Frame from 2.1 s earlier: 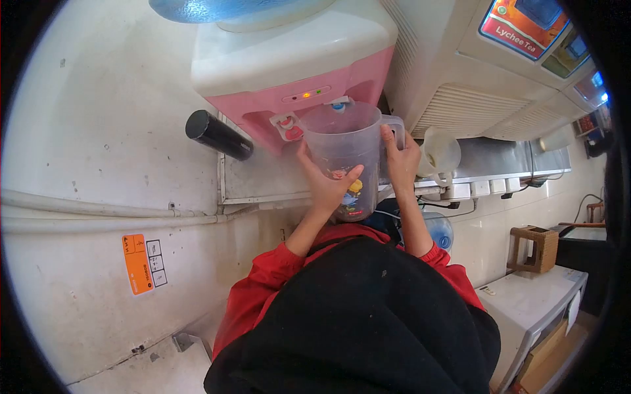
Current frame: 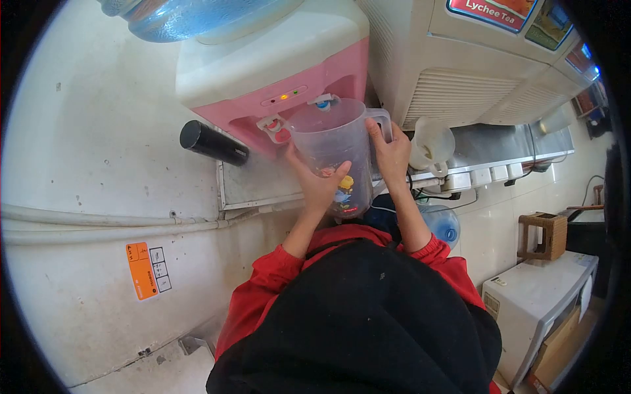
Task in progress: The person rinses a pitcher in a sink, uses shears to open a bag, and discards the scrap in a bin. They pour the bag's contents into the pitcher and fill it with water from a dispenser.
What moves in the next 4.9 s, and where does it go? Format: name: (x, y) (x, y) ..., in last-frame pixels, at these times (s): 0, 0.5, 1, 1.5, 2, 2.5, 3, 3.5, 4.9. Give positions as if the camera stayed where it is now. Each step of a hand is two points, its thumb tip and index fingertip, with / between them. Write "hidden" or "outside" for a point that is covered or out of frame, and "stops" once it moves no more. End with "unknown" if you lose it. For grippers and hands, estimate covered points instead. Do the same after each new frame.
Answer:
clear plastic pitcher: (335, 156) (335, 155) (336, 155) (335, 155) (335, 155) (335, 154) (360, 146) (364, 148) (347, 286)
right hand: (369, 122)/(374, 125) (370, 122)/(375, 127) (370, 122)/(375, 125) (370, 122)/(374, 126) (370, 122)/(374, 127) (370, 122)/(374, 124) (375, 124)/(383, 129) (376, 126)/(381, 134) (358, 345)/(394, 323)

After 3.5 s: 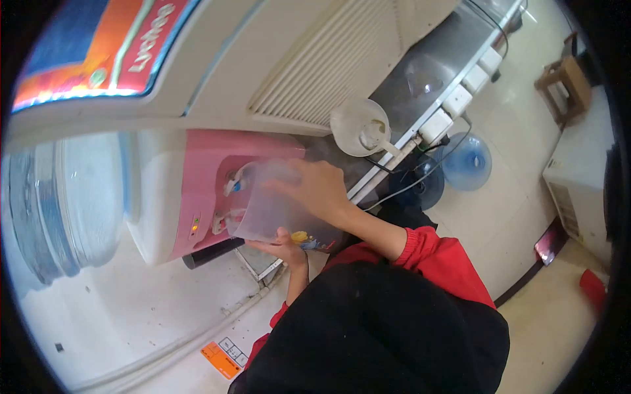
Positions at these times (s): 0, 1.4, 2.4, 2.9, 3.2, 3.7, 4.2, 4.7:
clear plastic pitcher: (281, 207) (351, 318) (550, 320) hidden hidden hidden hidden hidden
left hand: (279, 226)/(246, 226) (343, 372)/(280, 350) (584, 305)/(584, 289) unknown
right hand: (269, 186)/(293, 174) (370, 371)/(402, 341) (568, 335)/(567, 326) unknown

